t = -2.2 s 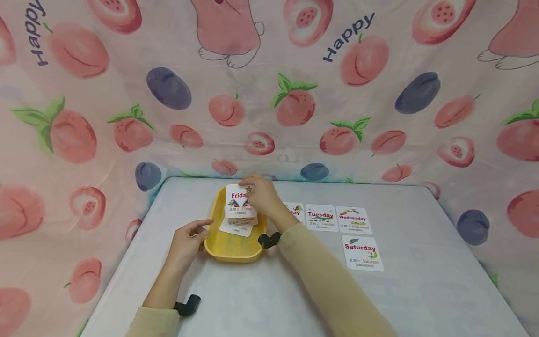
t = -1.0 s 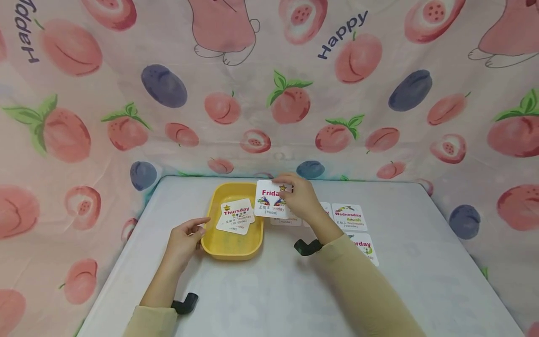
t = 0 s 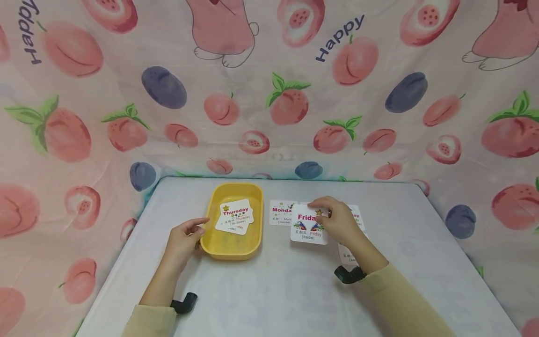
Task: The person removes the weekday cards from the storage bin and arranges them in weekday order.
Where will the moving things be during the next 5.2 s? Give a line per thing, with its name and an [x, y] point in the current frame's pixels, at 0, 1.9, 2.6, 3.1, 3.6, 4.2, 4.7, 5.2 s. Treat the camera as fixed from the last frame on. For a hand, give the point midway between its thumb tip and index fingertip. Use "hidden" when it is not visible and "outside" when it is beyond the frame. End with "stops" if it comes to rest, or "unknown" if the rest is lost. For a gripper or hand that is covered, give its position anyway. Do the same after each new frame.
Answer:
Friday card: [309, 224] [319, 245] stops
right hand: [313, 211] [321, 234] [323, 228] [320, 222] [306, 220] [292, 217] [280, 213] [268, 206]

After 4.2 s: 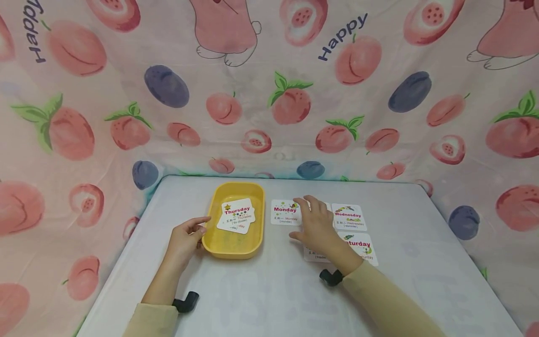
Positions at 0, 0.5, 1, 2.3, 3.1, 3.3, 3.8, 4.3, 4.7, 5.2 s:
right hand: [293, 217] [281, 213] [270, 205] [238, 191] [228, 194] [226, 196] [232, 203] stops

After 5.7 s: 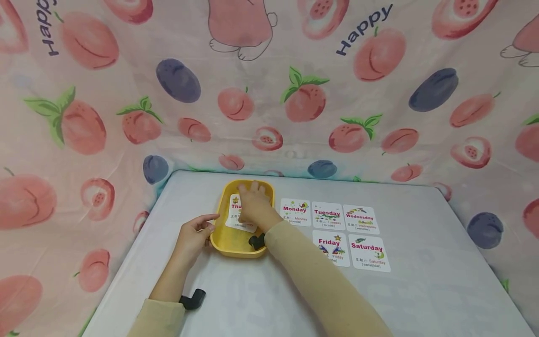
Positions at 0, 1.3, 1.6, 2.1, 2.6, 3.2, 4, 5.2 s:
Thursday card: [245, 210] [243, 208] [242, 209] [240, 209] [242, 206] [253, 205] [282, 209] [296, 236]
right hand: [240, 204] [242, 195] [243, 197] [248, 196] [251, 194] [264, 192] [293, 196] [305, 223]

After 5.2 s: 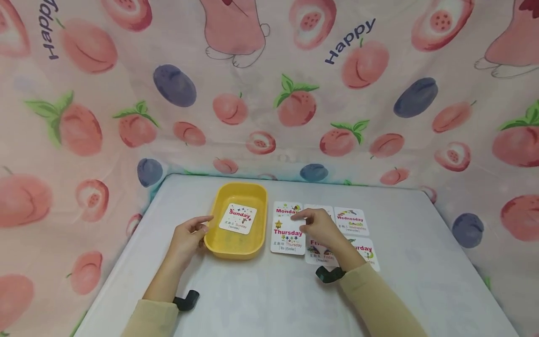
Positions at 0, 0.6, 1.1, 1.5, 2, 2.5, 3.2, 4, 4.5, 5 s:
right hand: [297, 224] [294, 233] [294, 234] [295, 233] [295, 233] [296, 233] [295, 218] [284, 209] [275, 202] [263, 196]

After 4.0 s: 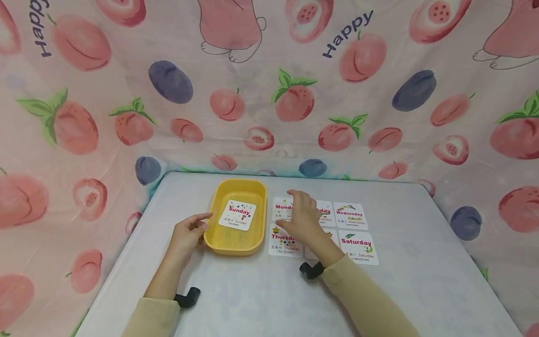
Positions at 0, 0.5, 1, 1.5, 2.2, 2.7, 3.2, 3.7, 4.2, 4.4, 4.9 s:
right hand: [283, 205] [274, 199] [262, 192] [247, 189] [236, 189] [232, 191] [231, 199] [235, 204] stops

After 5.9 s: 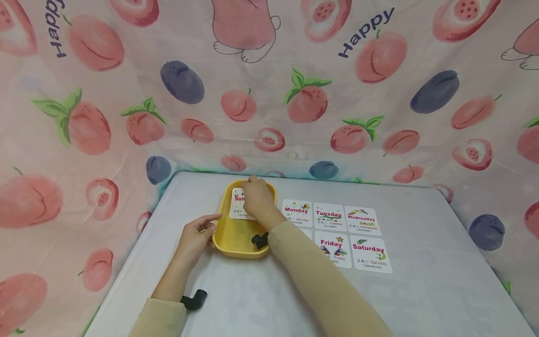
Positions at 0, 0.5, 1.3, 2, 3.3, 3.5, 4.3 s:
Sunday card: [245, 204] [245, 201] [245, 198] [256, 200] [291, 240] [296, 251] [297, 278]
right hand: [247, 195] [248, 191] [252, 187] [265, 187] [297, 226] [302, 235] [302, 264]

